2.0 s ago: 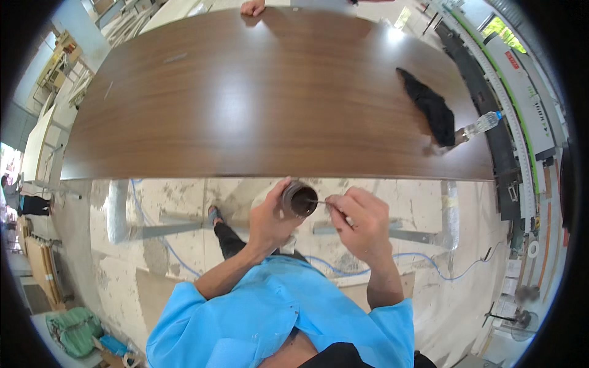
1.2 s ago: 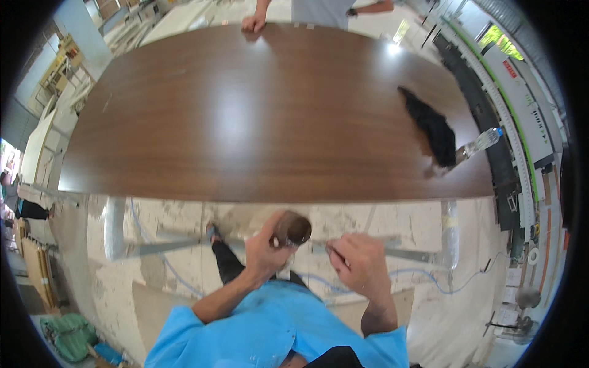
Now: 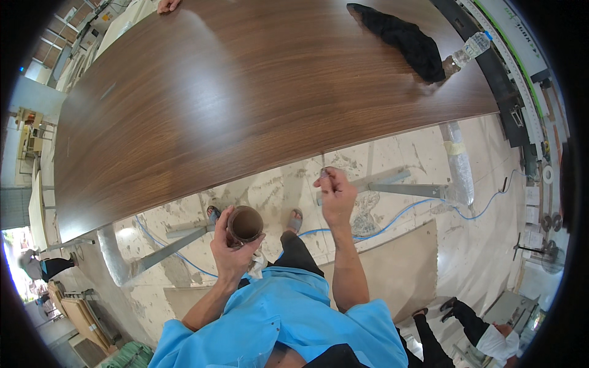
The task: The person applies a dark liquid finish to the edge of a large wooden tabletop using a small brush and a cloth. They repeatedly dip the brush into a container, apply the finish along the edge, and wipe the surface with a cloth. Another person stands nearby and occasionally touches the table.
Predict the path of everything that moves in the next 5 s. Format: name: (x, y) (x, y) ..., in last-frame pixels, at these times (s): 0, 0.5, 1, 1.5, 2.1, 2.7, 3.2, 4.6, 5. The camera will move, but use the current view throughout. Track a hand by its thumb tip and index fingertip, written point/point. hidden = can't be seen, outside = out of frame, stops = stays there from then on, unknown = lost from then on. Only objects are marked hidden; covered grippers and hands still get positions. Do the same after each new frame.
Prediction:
small jar of dark brown finish: (244, 226) (242, 226) (241, 227) (235, 229) (220, 231) (217, 232) (224, 231) (235, 227) (227, 229)
small thin brush: (323, 164) (336, 160) (306, 172) (291, 179) (281, 179) (267, 185) (295, 176) (283, 181) (282, 182)
stained white cloth: (257, 266) (255, 263) (255, 264) (254, 261) (241, 262) (238, 262) (244, 262) (257, 256) (246, 260)
left hand: (261, 236)/(230, 206) (260, 236)/(229, 206) (259, 236)/(228, 207) (255, 238)/(221, 209) (241, 240)/(205, 214) (237, 240)/(200, 216) (244, 239)/(210, 213) (256, 236)/(220, 208) (247, 237)/(211, 210)
right hand: (324, 173)/(323, 171) (334, 172)/(335, 169) (310, 180)/(310, 178) (290, 188)/(292, 187) (278, 189)/(278, 188) (269, 195)/(271, 195) (296, 184)/(295, 185) (287, 187)/(291, 189) (280, 190)/(284, 193)

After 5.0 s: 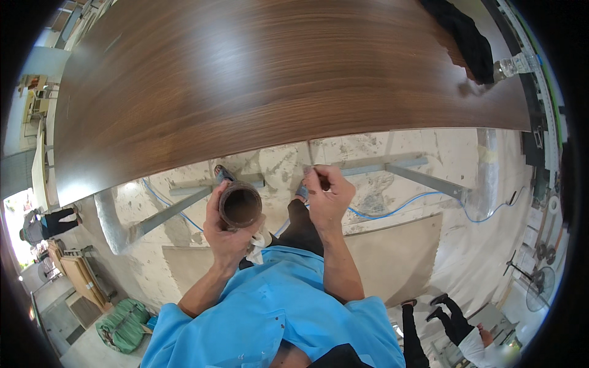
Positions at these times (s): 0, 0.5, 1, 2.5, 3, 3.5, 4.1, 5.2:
small jar of dark brown finish: (240, 206) (228, 208) (220, 211) (251, 201) (244, 203) (233, 208) (283, 203) (213, 236)
small thin brush: (311, 157) (303, 159) (305, 154) (341, 149) (354, 154) (279, 181) hidden hidden
stained white cloth: (259, 245) (245, 251) (237, 251) (266, 244) (258, 245) (251, 250) (302, 236) (235, 144)
left hand: (262, 217)/(223, 182) (251, 219)/(209, 187) (242, 220)/(200, 191) (274, 214)/(234, 175) (267, 216)/(226, 179) (257, 219)/(212, 187) (308, 220)/(262, 178) (244, 239)/(188, 222)
right hand: (308, 167)/(311, 170) (303, 168)/(306, 169) (289, 168)/(291, 169) (337, 158)/(338, 163) (348, 158)/(349, 160) (267, 182)/(268, 175) (307, 215)/(297, 198) (264, 140)/(259, 127)

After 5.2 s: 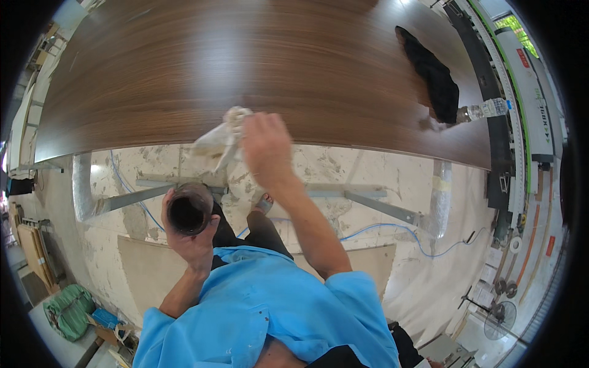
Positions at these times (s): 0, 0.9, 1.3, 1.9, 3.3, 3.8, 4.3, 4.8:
small jar of dark brown finish: (190, 209) (158, 214) (221, 180) (365, 158) (368, 167) (366, 171) stops
small thin brush: hidden hidden (248, 160) (401, 174) (391, 191) (407, 171) stops
stained white cloth: (225, 135) (129, 190) (233, 220) hidden hidden hidden hidden hidden
left hand: (217, 216)/(170, 193) (182, 227)/(139, 191) (243, 195)/(210, 157) (378, 172)/(361, 136) (366, 185)/(365, 142) (368, 188)/(367, 146) stops
right hand: (250, 138)/(249, 126) (141, 196)/(132, 181) (224, 197)/(228, 166) (389, 190)/(386, 175) (395, 201)/(398, 198) (406, 178)/(405, 177) (405, 174)/(402, 174) (405, 176)/(407, 176)

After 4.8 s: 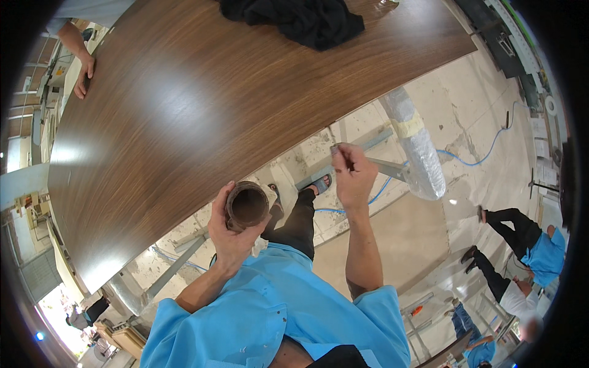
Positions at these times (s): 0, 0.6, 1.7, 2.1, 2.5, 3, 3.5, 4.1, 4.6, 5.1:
small jar of dark brown finish: (246, 207) (244, 210) (239, 218) (235, 217) (234, 215) (225, 217) (217, 219) (203, 221) (221, 216) (236, 215)
small thin brush: (334, 140) (331, 141) (323, 150) (334, 141) (317, 151) (293, 168) (272, 181) (246, 196) (252, 222) (254, 232)
left hand: (266, 218)/(230, 183) (265, 222)/(228, 187) (256, 232)/(220, 197) (256, 226)/(218, 194) (254, 228)/(215, 193) unknown
right hand: (334, 153)/(337, 150) (330, 156)/(330, 154) (317, 170)/(316, 170) (329, 152)/(331, 154) (310, 166)/(313, 167) (294, 176)/(299, 178) (277, 187)/(280, 188) (253, 202)/(256, 202) (264, 226)/(263, 221) (270, 240)/(267, 236)

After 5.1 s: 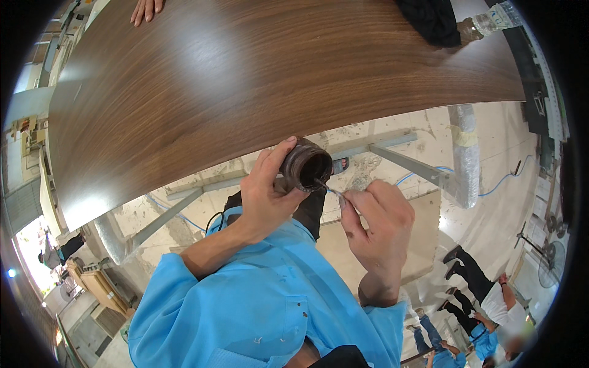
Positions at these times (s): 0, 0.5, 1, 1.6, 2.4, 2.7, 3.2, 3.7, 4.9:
small jar of dark brown finish: (304, 167) (287, 166) (285, 167) (274, 164) (242, 164) (238, 165) (237, 165) (232, 164) (269, 160)
small thin brush: (331, 190) (361, 145) (367, 136) (339, 146) (302, 154) (285, 160) (328, 148) (286, 160) (396, 128)
stained white cloth: hidden hidden hidden (281, 210) (256, 210) (254, 209) (255, 210) (254, 209) (284, 208)
left hand: (308, 183)/(293, 137) (300, 184)/(275, 136) (299, 184)/(272, 137) (293, 178)/(260, 134) (264, 178)/(223, 139) (260, 177)/(218, 139) (261, 178)/(219, 140) (257, 177)/(213, 140) (292, 176)/(253, 130)
right hand: (346, 204)/(349, 198) (359, 159)/(361, 153) (362, 151)/(365, 145) (343, 156)/(347, 153) (303, 166)/(308, 164) (287, 170)/(292, 167) (324, 159)/(326, 157) (290, 171)/(293, 168) (391, 140)/(392, 140)

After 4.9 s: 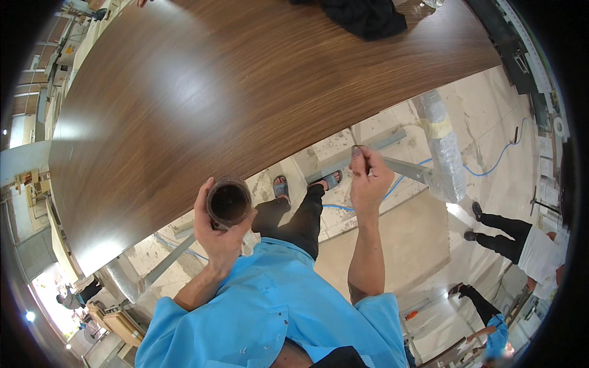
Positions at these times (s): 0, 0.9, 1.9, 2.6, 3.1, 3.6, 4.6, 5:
small jar of dark brown finish: (228, 202) (254, 193) (264, 190) (243, 198) (228, 203) (204, 214) (199, 218) (199, 217)
small thin brush: (354, 140) (384, 126) (384, 125) (367, 134) (312, 162) (281, 179) (278, 179) (299, 166)
stained white cloth: (249, 243) (274, 235) (284, 233) (265, 239) (251, 243) (229, 250) stops
left hand: (253, 212)/(209, 178) (278, 207)/(236, 169) (287, 204)/(246, 164) unknown
right hand: (351, 154)/(353, 154) (390, 133)/(390, 133) (386, 137)/(389, 137) (364, 143)/(366, 145) (320, 170)/(322, 171) (281, 188)/(283, 186) (269, 193)/(272, 192) (298, 177)/(301, 176)

